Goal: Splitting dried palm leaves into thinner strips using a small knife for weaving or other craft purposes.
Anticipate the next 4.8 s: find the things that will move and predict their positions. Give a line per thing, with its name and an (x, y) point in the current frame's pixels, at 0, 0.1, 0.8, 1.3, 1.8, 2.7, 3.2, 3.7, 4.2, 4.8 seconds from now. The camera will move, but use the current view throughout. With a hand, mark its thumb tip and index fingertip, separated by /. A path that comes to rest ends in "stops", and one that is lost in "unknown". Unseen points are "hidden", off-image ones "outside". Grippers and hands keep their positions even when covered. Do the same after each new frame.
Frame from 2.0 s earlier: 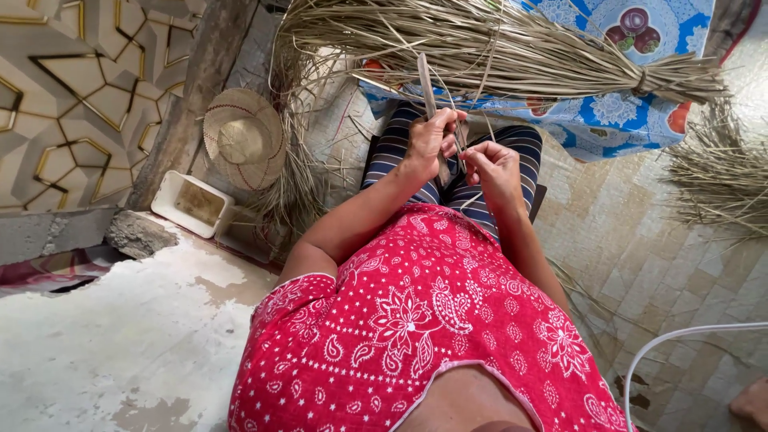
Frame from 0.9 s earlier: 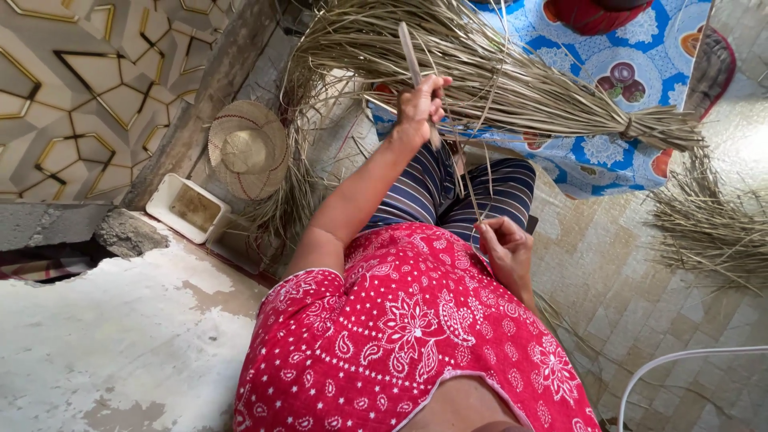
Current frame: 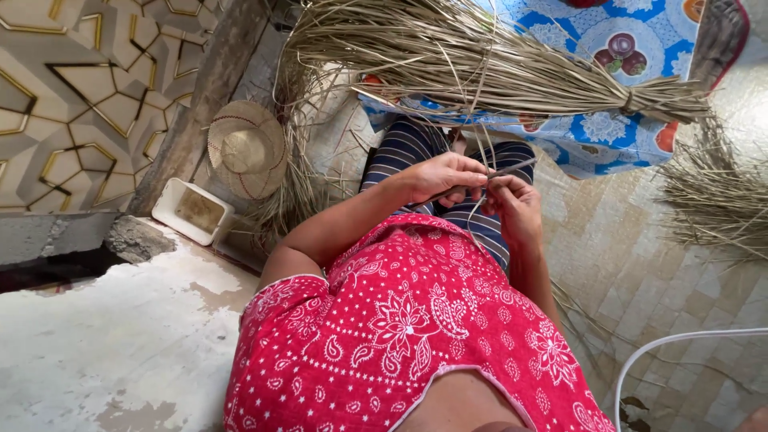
small knife: (486, 178) (487, 179) (429, 59) (430, 71) (472, 172) (385, 10) (485, 139) (401, 18) (493, 181) (470, 75)
thin dried palm leaf strip: (486, 168) (487, 170) (474, 151) (490, 192) (472, 149) (510, 174) (492, 161) (510, 166) (495, 164) (497, 152)
left hand: (484, 179)/(494, 179) (487, 179)/(494, 177) (433, 68)/(436, 67) (430, 84)/(430, 86) (483, 165)/(478, 173) outside (504, 162)/(496, 160) (420, 5)/(421, 3) (493, 187)/(502, 176) (472, 89)/(478, 77)
right hand: (491, 183)/(489, 186) (494, 185)/(491, 188) (509, 220)/(503, 223) (520, 206)/(518, 209) (477, 172)/(473, 179) (509, 196)/(506, 197) (493, 185)/(487, 186) (510, 197)/(504, 199) (495, 182)/(492, 184) (509, 199)/(503, 201)

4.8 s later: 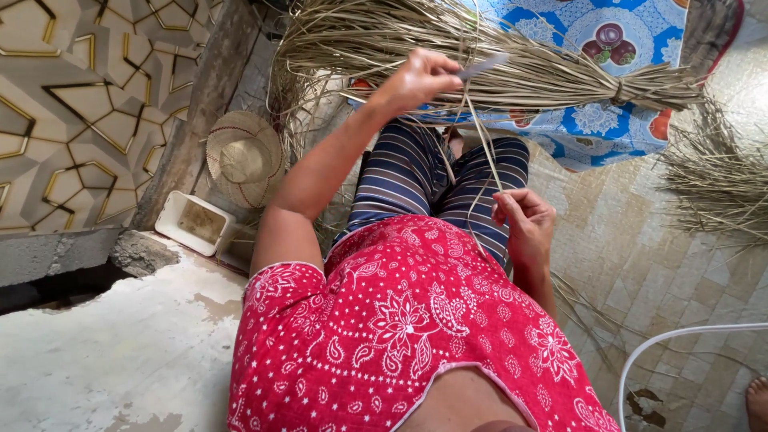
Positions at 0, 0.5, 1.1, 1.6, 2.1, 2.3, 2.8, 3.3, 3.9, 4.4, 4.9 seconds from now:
small knife: (456, 76) (464, 118) (472, 166) (447, 124) (355, 0) (461, 159) (481, 157) (433, 57) (386, 46) (467, 139) (291, 61)
thin dried palm leaf strip: (487, 150) (522, 203) (466, 158) (478, 150) (516, 174) (502, 153) (491, 155) (480, 168) (486, 162) (476, 147) (425, 133)
left hand: (458, 89)/(464, 77) (403, 28)/(401, 20) (478, 171)/(482, 161) (476, 111)/(462, 128) outside (491, 162)/(493, 159) (490, 163)/(490, 150) (443, 59)/(447, 56) (396, 43)/(414, 65) (489, 162)/(489, 159) (303, 16)/(320, 41)
right hand: (501, 196)/(495, 198) (544, 228)/(543, 235) (469, 179)/(464, 183) (487, 184)/(482, 184) (514, 194)/(512, 194) (500, 182)/(496, 183) (492, 189)/(488, 191) (517, 279)/(513, 290) (510, 179)/(504, 175) (484, 176)/(478, 174) (477, 185)/(470, 185)

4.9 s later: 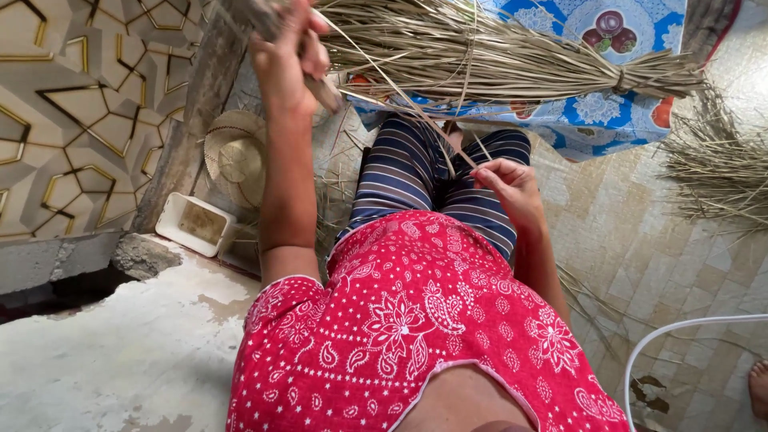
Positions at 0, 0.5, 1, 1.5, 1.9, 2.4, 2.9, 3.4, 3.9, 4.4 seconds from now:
small knife: (288, 48) (449, 111) (400, 93) (350, 68) (374, 91) (452, 139) (455, 120) (397, 53) (451, 155) (470, 148)
thin dried palm leaf strip: (426, 120) (451, 108) (450, 96) (429, 91) (472, 86) (463, 124) (472, 136) (463, 122) (493, 125) (474, 149)
left hand: (300, 1)/(317, 27) (472, 127)/(465, 137) (424, 93)/(432, 92) (380, 54)/(389, 62) (383, 63)/(390, 68) (474, 132)/(477, 129) (466, 120)/(475, 124) (401, 52)/(416, 52) (444, 162)/(458, 154) (467, 153)/(473, 137)
right hand: (479, 172)/(472, 172) (470, 139)/(466, 142) (477, 127)/(474, 126) (470, 130)/(469, 123) (484, 122)/(484, 121) (472, 146)/(470, 145) (481, 162)/(482, 159) (518, 183)/(513, 181) (495, 154)/(495, 149) (482, 176)/(481, 177)

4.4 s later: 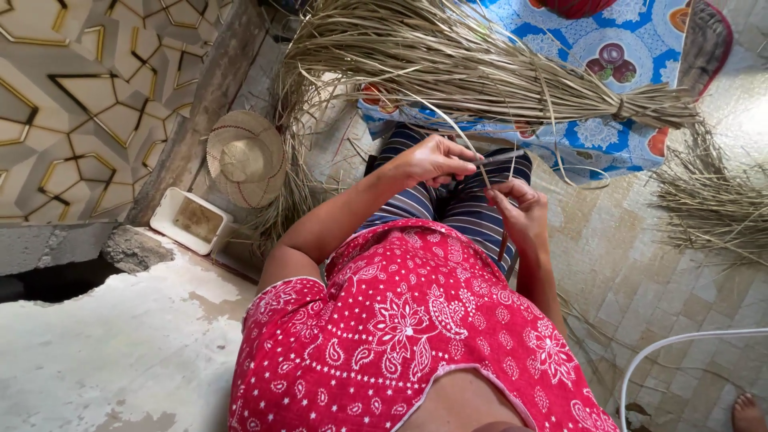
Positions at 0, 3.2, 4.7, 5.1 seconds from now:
small knife: (476, 164) (466, 188) stops
left hand: (474, 169)/(479, 155) (477, 183)/(483, 178) stops

